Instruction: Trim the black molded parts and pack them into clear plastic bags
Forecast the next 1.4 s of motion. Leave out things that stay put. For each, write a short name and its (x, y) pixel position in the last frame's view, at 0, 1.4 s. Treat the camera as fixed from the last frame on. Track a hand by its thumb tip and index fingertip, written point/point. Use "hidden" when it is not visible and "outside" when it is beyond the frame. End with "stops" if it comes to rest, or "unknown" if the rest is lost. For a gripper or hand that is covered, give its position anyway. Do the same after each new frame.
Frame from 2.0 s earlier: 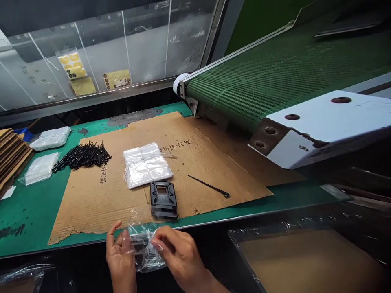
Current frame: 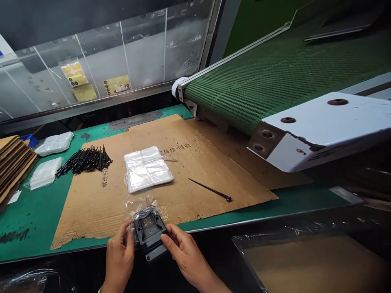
clear plastic bag: (143, 218) (156, 239)
right hand: (160, 232)/(165, 243) (163, 222)/(162, 217)

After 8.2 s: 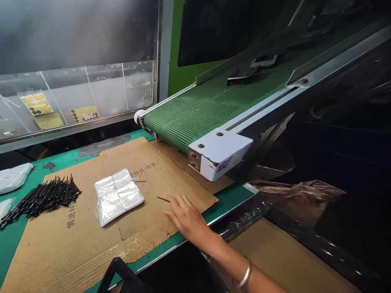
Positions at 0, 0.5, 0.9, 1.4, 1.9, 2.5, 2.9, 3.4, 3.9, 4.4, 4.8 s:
thin black rod tool: (169, 201) (149, 247) outside outside outside outside outside outside outside outside outside
right hand: (166, 215)/(163, 208) (154, 241)/(157, 263) outside outside outside outside outside outside outside outside outside

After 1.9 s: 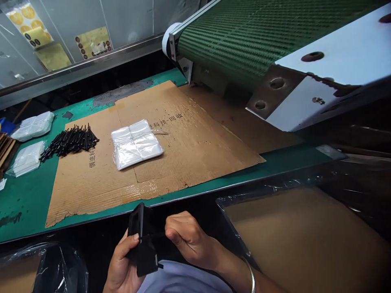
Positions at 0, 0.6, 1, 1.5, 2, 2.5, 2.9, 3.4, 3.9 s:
thin black rod tool: (160, 235) (154, 252) (158, 277) (157, 277) (158, 239) (163, 240) (157, 243) (167, 287) (166, 292)
black molded plastic part: (142, 240) (145, 245) (142, 239) (142, 236) (148, 249) (149, 267) (155, 274) (147, 269) (143, 264)
left hand: (143, 237)/(140, 231) (148, 228)/(146, 217) (144, 228)/(143, 215) (142, 223)/(139, 212) (143, 231)/(136, 211) (143, 248)/(142, 227) (150, 261)/(149, 235) (143, 250)/(144, 227) (143, 246)/(143, 224)
right hand: (169, 233)/(178, 245) (160, 255)/(169, 257) (163, 273)/(177, 277) (168, 272)/(172, 284) (164, 241)/(169, 257) (169, 236)/(183, 254) (163, 243)/(172, 258) (178, 283)/outside (175, 275)/(185, 281)

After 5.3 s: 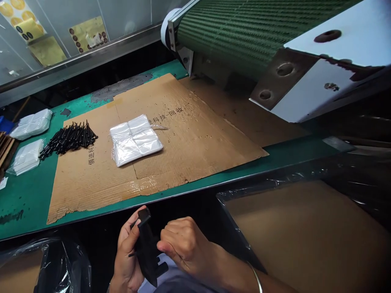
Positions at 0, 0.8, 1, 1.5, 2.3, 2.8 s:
thin black rod tool: (154, 248) (156, 236) (160, 228) (160, 234) (169, 222) (195, 155)
black molded plastic part: (148, 247) (153, 248) (152, 251) (152, 257) (146, 261) (122, 253)
left hand: (142, 220)/(143, 207) (142, 226)/(138, 204) (140, 228)/(138, 205) (148, 230)/(153, 210) (136, 224)/(143, 207) (127, 220)/(142, 216)
right hand: (161, 245)/(168, 254) (162, 231)/(166, 249) (166, 223)/(171, 243) (169, 224)/(178, 244) (160, 223)/(166, 237) (196, 157)/(197, 158)

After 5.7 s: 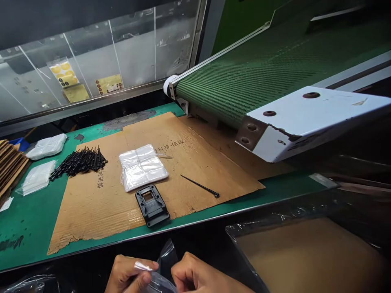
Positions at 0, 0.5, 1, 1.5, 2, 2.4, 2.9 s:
black molded plastic part: (152, 205) (152, 205) (152, 205) (152, 205) (152, 205) (151, 205) (178, 206)
clear plastic bag: (161, 270) (159, 260) (157, 251) (146, 245) (141, 238) (109, 227) (131, 230)

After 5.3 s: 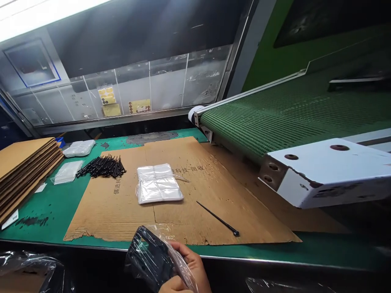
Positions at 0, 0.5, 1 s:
black molded plastic part: (150, 260) (145, 271) outside
clear plastic bag: (159, 260) (149, 269) outside

